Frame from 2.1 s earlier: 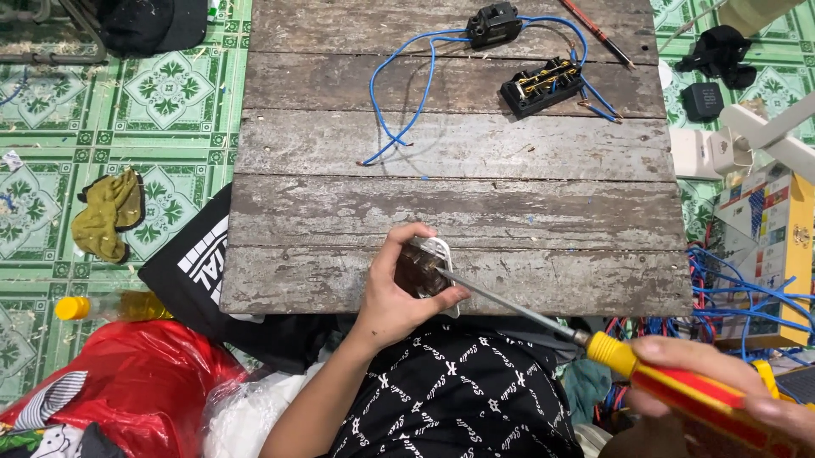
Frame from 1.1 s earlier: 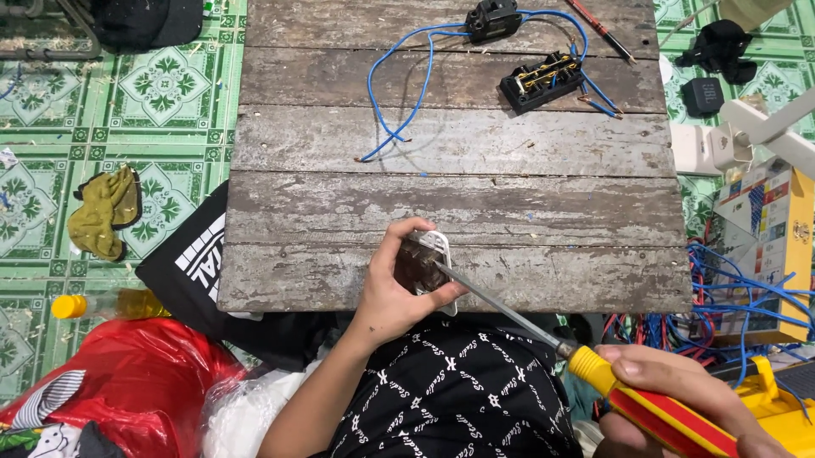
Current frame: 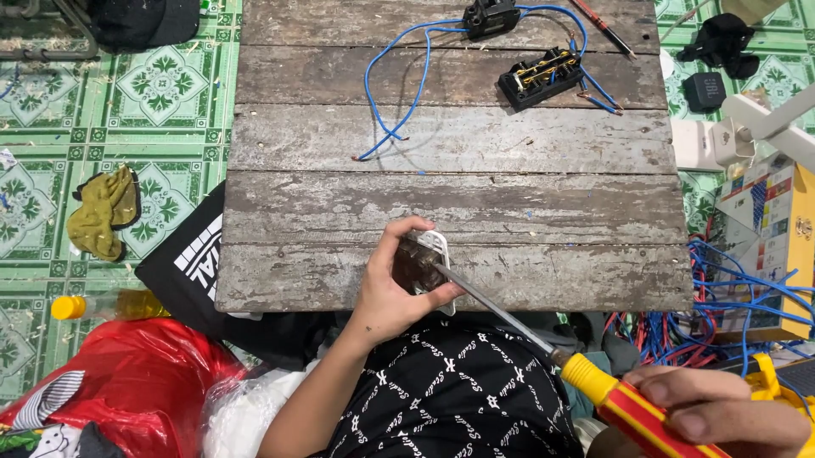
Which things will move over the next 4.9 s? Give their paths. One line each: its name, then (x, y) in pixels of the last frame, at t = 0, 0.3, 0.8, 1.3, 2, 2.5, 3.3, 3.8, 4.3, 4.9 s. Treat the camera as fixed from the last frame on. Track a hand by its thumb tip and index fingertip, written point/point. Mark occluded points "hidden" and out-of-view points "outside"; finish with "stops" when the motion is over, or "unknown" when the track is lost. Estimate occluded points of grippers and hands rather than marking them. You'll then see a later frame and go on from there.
right hand: (692, 443)/(697, 415) (686, 450)/(692, 423) (699, 444)/(701, 426) (662, 446)/(679, 426) outside/(686, 452) (687, 442)/(689, 430) (672, 441)/(685, 451) (718, 454)/(700, 445) (682, 407)/(673, 392) (694, 398)/(711, 384)

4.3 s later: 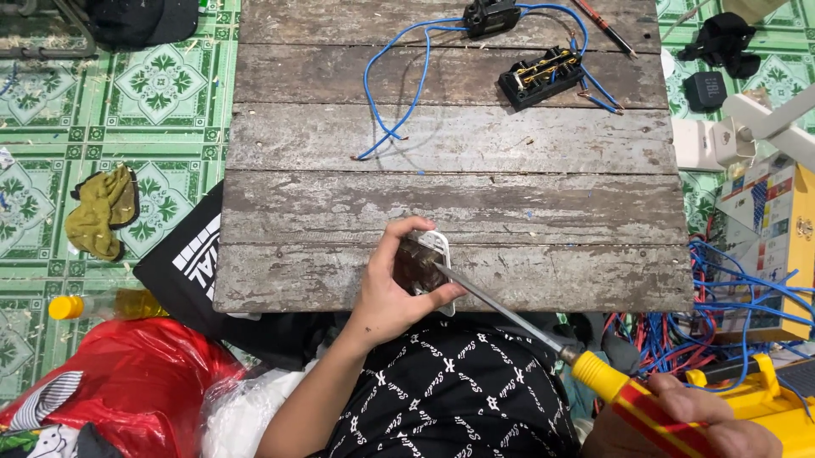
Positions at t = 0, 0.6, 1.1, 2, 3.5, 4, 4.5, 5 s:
red and yellow screwdriver: (569, 355) (570, 353) (564, 353) (571, 352) (575, 346) (575, 351) (642, 330) (661, 235)
right hand: (680, 406)/(671, 391) (690, 398)/(707, 384) (703, 419)/(704, 421) (696, 414)/(727, 393) (693, 392)/(660, 370) (695, 420)/(685, 387) (743, 369)/(795, 374) (669, 264)/(721, 282)

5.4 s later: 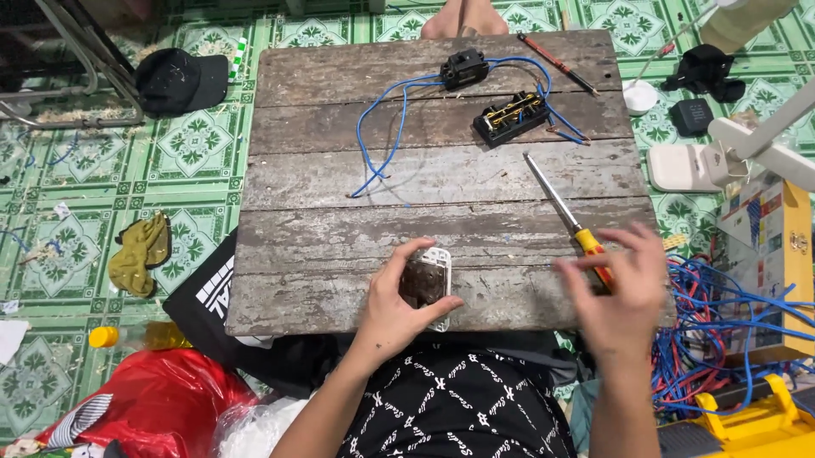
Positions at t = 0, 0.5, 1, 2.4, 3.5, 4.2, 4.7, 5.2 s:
brown electrical socket with white plate: (427, 281) (429, 283) (431, 285) (443, 282) (415, 271) (399, 271) (408, 281) (406, 281)
left hand: (460, 304)/(432, 243) (459, 305)/(440, 246) (459, 296)/(445, 245) (463, 298)/(455, 245) (454, 284)/(417, 231) (428, 281)/(401, 230) (433, 301)/(411, 238) (443, 304)/(415, 245)
right hand: (559, 260)/(581, 267) (452, 280)/(451, 277) (450, 285)/(457, 280) (461, 285)/(466, 274) (472, 213)/(473, 210) (459, 237)/(454, 231) (439, 263)/(436, 271) (422, 289)/(420, 277)

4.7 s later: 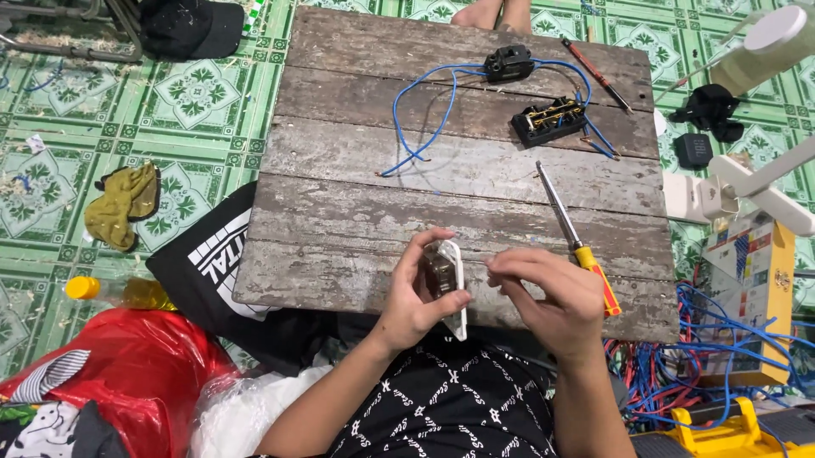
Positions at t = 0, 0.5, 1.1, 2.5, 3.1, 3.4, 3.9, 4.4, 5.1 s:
red and yellow screwdriver: (578, 246) (578, 246) (578, 246) (582, 248) (704, 339) (649, 361) (622, 353) stops
brown electrical socket with white plate: (446, 277) (446, 277) (446, 278) (447, 284) (450, 288) (454, 290) stops
left hand: (473, 301)/(453, 234) (479, 306)/(457, 242) (477, 312)/(460, 244) (457, 298)/(463, 238) (465, 299)/(469, 244) (468, 300)/(475, 249) (469, 304)/(475, 253) (472, 305)/(477, 254) (474, 307)/(480, 258)
right hand: (489, 264)/(488, 272) (466, 288)/(468, 275) (464, 293)/(464, 275) (590, 280)/(602, 257) (800, 385)/(810, 377) (744, 402)/(762, 380) (711, 387)/(727, 370) (709, 394)/(726, 374) (698, 402)/(748, 385)

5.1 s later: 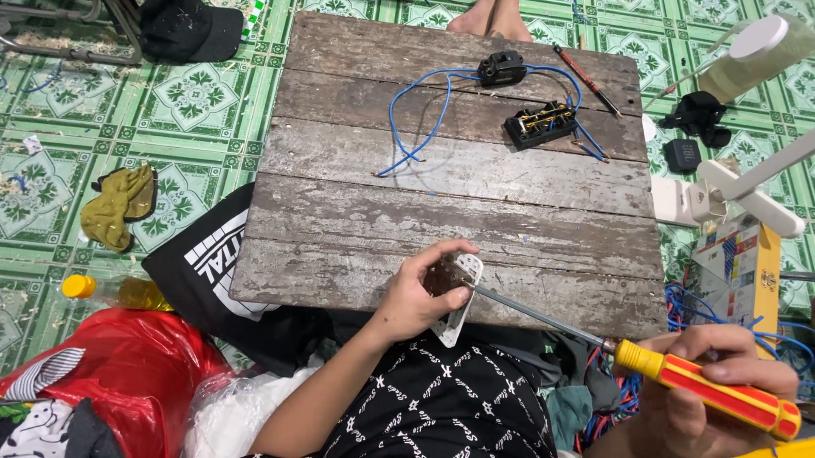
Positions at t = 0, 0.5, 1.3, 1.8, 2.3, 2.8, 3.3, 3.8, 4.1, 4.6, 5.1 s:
red and yellow screwdriver: (609, 346) (604, 341) (600, 339) (596, 331) (587, 338) (589, 336) stops
right hand: (682, 385)/(727, 369) (681, 384)/(760, 356) (730, 422)/(730, 373) (777, 406)/(773, 361) (736, 428)/(758, 387) (752, 416)/(780, 386) (740, 438)/(789, 415) (729, 421)/(728, 382) (712, 381)/(780, 370) (691, 401)/(730, 361) (710, 417)/(785, 429)

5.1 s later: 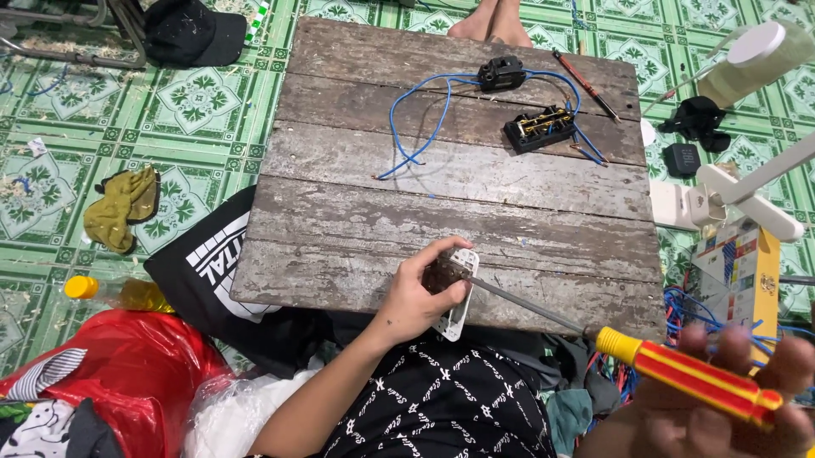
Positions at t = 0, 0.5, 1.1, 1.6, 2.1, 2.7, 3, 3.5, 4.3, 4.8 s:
red and yellow screwdriver: (591, 333) (591, 331) (587, 335) (585, 336) (587, 336) (582, 340) (581, 338) (578, 344) (581, 328) (582, 330)
right hand: (708, 417)/(782, 428) (701, 410)/(785, 421) (689, 419)/(789, 419) (756, 444)/(800, 418) (684, 400)/(790, 410) (685, 425)/(780, 431) (683, 412)/(772, 428) (688, 438)/(782, 423) (672, 419)/(781, 401) (674, 405)/(755, 403)

